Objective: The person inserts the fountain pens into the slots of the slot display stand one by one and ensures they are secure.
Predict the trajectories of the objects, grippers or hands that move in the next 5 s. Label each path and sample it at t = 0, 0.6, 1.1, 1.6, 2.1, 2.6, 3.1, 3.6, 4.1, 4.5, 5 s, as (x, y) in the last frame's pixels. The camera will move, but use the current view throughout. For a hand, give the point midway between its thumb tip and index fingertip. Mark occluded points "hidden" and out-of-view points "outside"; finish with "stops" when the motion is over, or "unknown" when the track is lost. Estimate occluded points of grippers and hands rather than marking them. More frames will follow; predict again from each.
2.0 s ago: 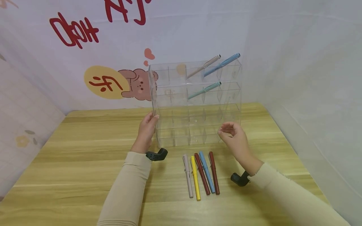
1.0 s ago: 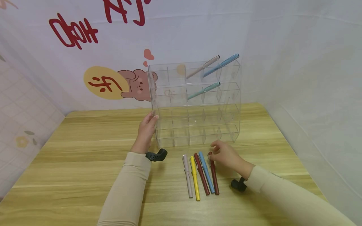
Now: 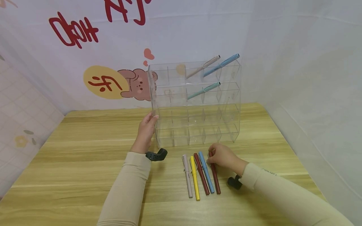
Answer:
dark red fountain pen: (215, 173) (216, 172) (216, 165) (219, 148) (227, 123) (236, 98) (240, 81) (237, 80) (227, 84) (224, 87) (222, 88)
right hand: (209, 159) (210, 158) (211, 149) (219, 131) (233, 106) (249, 82) (258, 66) (254, 69) (241, 75) (237, 79) (234, 79)

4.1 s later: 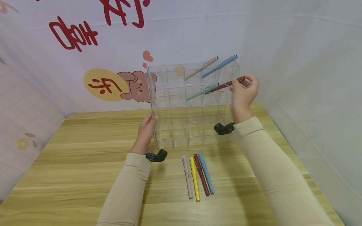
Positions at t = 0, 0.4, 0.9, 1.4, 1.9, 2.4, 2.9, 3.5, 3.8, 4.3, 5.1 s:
dark red fountain pen: (226, 85) (222, 88) stops
right hand: (239, 76) (235, 80) (233, 80) (232, 81) (232, 81) (234, 95) (219, 124) (207, 143) (203, 148) (200, 155) (200, 160)

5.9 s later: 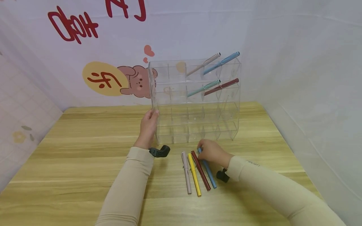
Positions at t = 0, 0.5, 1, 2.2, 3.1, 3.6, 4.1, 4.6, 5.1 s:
blue fountain pen: (207, 168) (209, 162) (213, 146) (213, 109) (213, 102) (206, 106) (204, 109) stops
right hand: (199, 156) (202, 145) (213, 128) (226, 96) (227, 94) (219, 99) (215, 101) (214, 103) (214, 104)

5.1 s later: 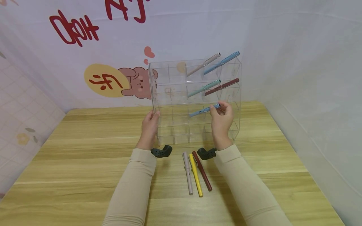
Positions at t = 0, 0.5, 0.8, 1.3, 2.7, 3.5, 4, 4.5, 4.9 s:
dark red fountain pen: (202, 171) (202, 171) (202, 171) (202, 171) (202, 171) (202, 171) (203, 171) (205, 170) (207, 164)
right hand: (215, 104) (217, 105) (217, 109) (211, 125) (194, 155) (194, 158) (194, 158) (196, 156) (201, 147)

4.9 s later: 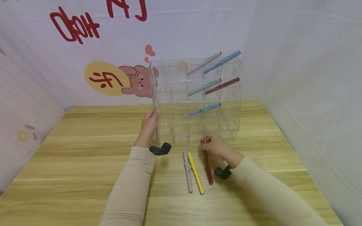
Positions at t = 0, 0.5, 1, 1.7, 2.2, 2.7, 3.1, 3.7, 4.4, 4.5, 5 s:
dark red fountain pen: (206, 162) (213, 151) (220, 136) (235, 110) (241, 99) (231, 101) (226, 104) (223, 107) stops
right hand: (201, 145) (212, 133) (225, 120) (251, 98) (259, 91) (248, 94) (241, 98) (236, 101) stops

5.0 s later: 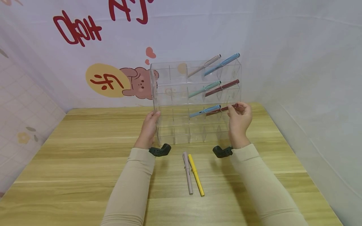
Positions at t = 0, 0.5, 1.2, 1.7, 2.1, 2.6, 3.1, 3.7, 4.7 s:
yellow fountain pen: (196, 175) (196, 175) (196, 175) (196, 175) (196, 175) (196, 175) (196, 175) (200, 173) (205, 155)
right hand: (234, 104) (236, 110) (217, 129) (203, 142) (194, 151) (191, 158) (190, 161) (191, 161) (203, 137)

